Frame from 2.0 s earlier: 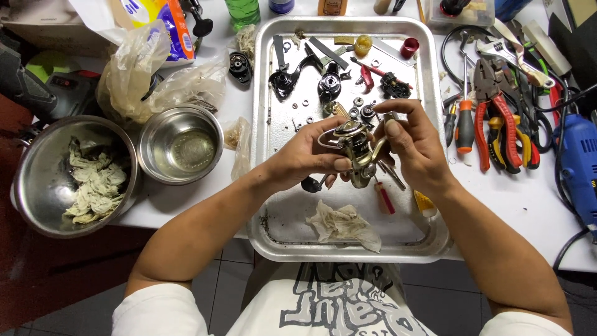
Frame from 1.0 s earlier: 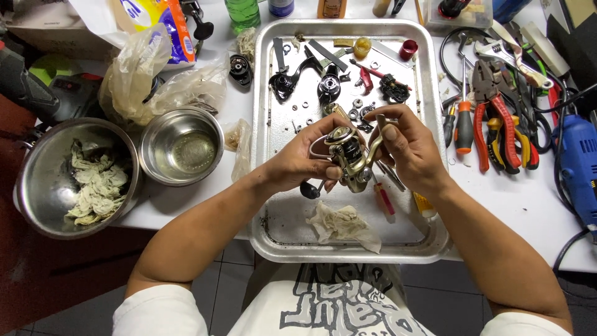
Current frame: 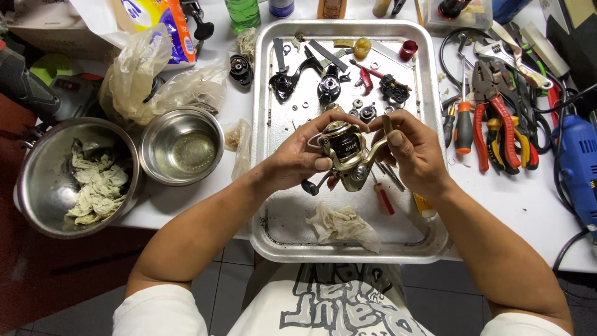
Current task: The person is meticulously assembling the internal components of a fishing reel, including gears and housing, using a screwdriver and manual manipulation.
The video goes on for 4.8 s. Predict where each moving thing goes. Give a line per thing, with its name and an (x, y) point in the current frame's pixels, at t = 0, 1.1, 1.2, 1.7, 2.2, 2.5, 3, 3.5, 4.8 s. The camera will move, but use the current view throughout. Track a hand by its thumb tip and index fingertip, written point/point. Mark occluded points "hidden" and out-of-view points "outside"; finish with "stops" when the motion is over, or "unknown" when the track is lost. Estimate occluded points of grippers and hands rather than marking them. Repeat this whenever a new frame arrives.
gold and black spinning fishing reel: (347, 152) (348, 153) (348, 151) (347, 149) (345, 144) (344, 143) (352, 152) (352, 167) (347, 172)
left hand: (326, 166)/(360, 122) (336, 174)/(354, 124) (340, 172)/(353, 121) (348, 168)/(352, 124) (349, 161)/(349, 117) (349, 159)/(345, 116) (341, 171)/(364, 120) (332, 178)/(373, 137) (320, 184)/(363, 150)
right hand: (391, 135)/(369, 128) (380, 131)/(365, 136) (379, 127)/(366, 130) (374, 124)/(364, 122) (372, 123)/(363, 120) (372, 124)/(364, 120) (387, 120)/(378, 106) (381, 122)/(371, 113) (374, 123)/(366, 115)

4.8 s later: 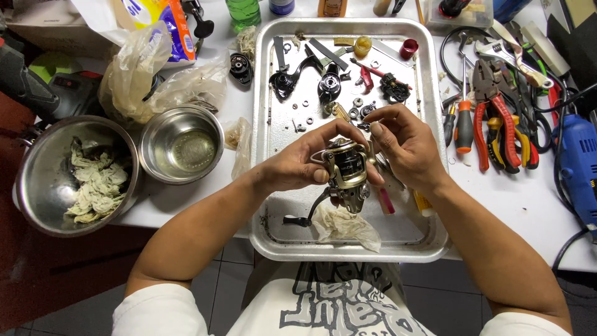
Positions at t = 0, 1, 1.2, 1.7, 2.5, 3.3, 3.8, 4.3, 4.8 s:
gold and black spinning fishing reel: (347, 171) (346, 171) (339, 149) (323, 120) (327, 140) (333, 143) (340, 145) (341, 143) (345, 142)
red-handled screwdriver: (382, 191) (382, 191) (382, 191) (377, 187) (398, 162) (408, 168) (420, 178) (423, 177) (420, 162)
left hand: (320, 183)/(363, 149) (328, 196)/(370, 146) (323, 168)/(359, 115) (317, 128)/(330, 90) (309, 138)/(345, 116) (317, 141)/(354, 122) (333, 148)/(358, 126) (340, 152)/(359, 126) (341, 157)/(365, 121)
right hand: (374, 122)/(366, 114) (376, 121)/(365, 114) (395, 116)/(391, 107) (369, 197)/(391, 194) (412, 175)/(395, 159) (424, 184)/(405, 163) (430, 209)/(412, 173) (436, 208)/(416, 173) (446, 192)/(408, 154)

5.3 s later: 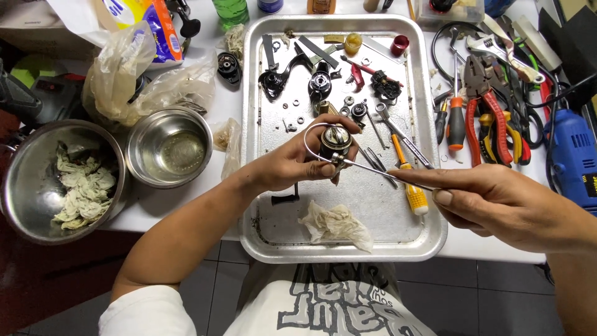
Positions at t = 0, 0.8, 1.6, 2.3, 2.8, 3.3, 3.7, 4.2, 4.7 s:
gold and black spinning fishing reel: (334, 147) (336, 150) (334, 152) (332, 145) (316, 140) (309, 138) (310, 135) (319, 132) (305, 115)
red-handled screwdriver: (410, 183) (405, 185) (401, 188) (397, 178) (419, 107) (384, 145) (372, 157) (360, 173) (351, 181)
left hand: (334, 171)/(357, 133) (339, 176)/(356, 136) (335, 181)/(356, 143) (333, 169)/(353, 135) (293, 124)/(340, 120) (280, 109)/(333, 121) (282, 111)/(330, 112) (290, 99)/(334, 99) (276, 93)/(312, 80)
right hand: (440, 194)/(398, 172) (431, 209)/(393, 177) (419, 199)/(389, 183) (419, 185)/(387, 170) (425, 119)/(414, 100) (385, 137)/(386, 135) (363, 159)/(370, 153) (351, 182)/(347, 162) (397, 135)/(403, 126)

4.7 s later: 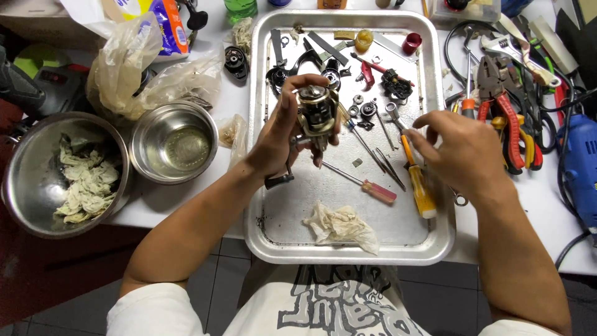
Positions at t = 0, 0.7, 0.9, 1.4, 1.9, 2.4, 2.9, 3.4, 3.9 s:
gold and black spinning fishing reel: (316, 115) (314, 111) (314, 109) (300, 99) (305, 105) stops
amber-handled screwdriver with blue collar: (352, 127) (336, 115) (329, 110) (420, 116) (312, 156) hidden (300, 174) (289, 166) (274, 159)
left hand: (288, 92)/(324, 79) (310, 101)/(314, 77) (297, 92)/(311, 77) (275, 78)/(318, 67) (282, 86)/(305, 71) (284, 85)/(305, 79) (285, 92)/(298, 74) (285, 95)/(293, 72) (283, 99)/(291, 76)
right hand: (408, 137)/(414, 128) (341, 119)/(347, 107) (336, 119)/(349, 107) (475, 120)/(456, 100) (400, 158)/(404, 145) (393, 168)/(384, 140) (372, 177)/(359, 140) (373, 185)/(348, 143) (361, 187)/(346, 147)

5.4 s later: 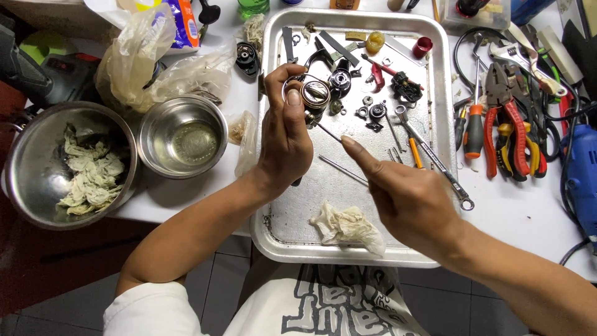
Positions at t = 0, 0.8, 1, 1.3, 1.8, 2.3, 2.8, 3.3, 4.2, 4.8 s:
gold and black spinning fishing reel: (313, 99) (313, 98) (315, 100) (336, 127) (372, 165) (370, 166) (370, 170) (374, 183) (359, 153) (367, 163)
amber-handled screwdriver with blue collar: (347, 146) (350, 144) (356, 149) (450, 106) (416, 105) (394, 123) (392, 130) (389, 132) (384, 148) (388, 154)
left hand: (292, 95)/(300, 73) (290, 96)/(298, 73) (293, 96)/(304, 75) (307, 94)/(344, 102) (366, 181)/(383, 142) (367, 169)/(379, 153) (365, 172)/(382, 153) (369, 195)/(385, 165) (359, 172)/(366, 116) (361, 178)/(374, 137)
right hand: (372, 176)/(351, 145) (373, 175)/(346, 134) (357, 176)/(354, 148) (438, 100)/(444, 69) (414, 112)/(411, 85) (390, 132)/(384, 106) (385, 135)/(378, 112) (384, 137)/(376, 114) (379, 152)/(383, 143) (387, 159)/(383, 143)

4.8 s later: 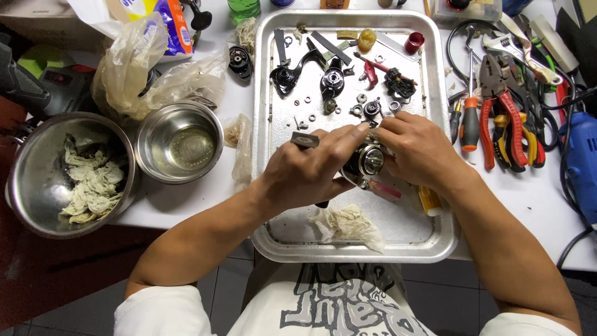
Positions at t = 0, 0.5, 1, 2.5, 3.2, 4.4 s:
gold and black spinning fishing reel: (362, 161) (357, 152) (361, 152) (360, 156) (358, 166) (345, 153)
amber-handled screwdriver with blue collar: (385, 150) (384, 149) hidden hidden (397, 148) (397, 148)
left hand: (357, 176)/(366, 134) (356, 173)/(362, 120) (358, 167)/(376, 119) (374, 170)/(375, 108) (365, 178)/(375, 124) (364, 172)/(358, 136)
right hand: (384, 156)/(380, 140) (382, 154)/(375, 134) (352, 178)/(363, 112) (362, 186)/(361, 120) (368, 193)/(369, 125) (368, 180)/(375, 130)

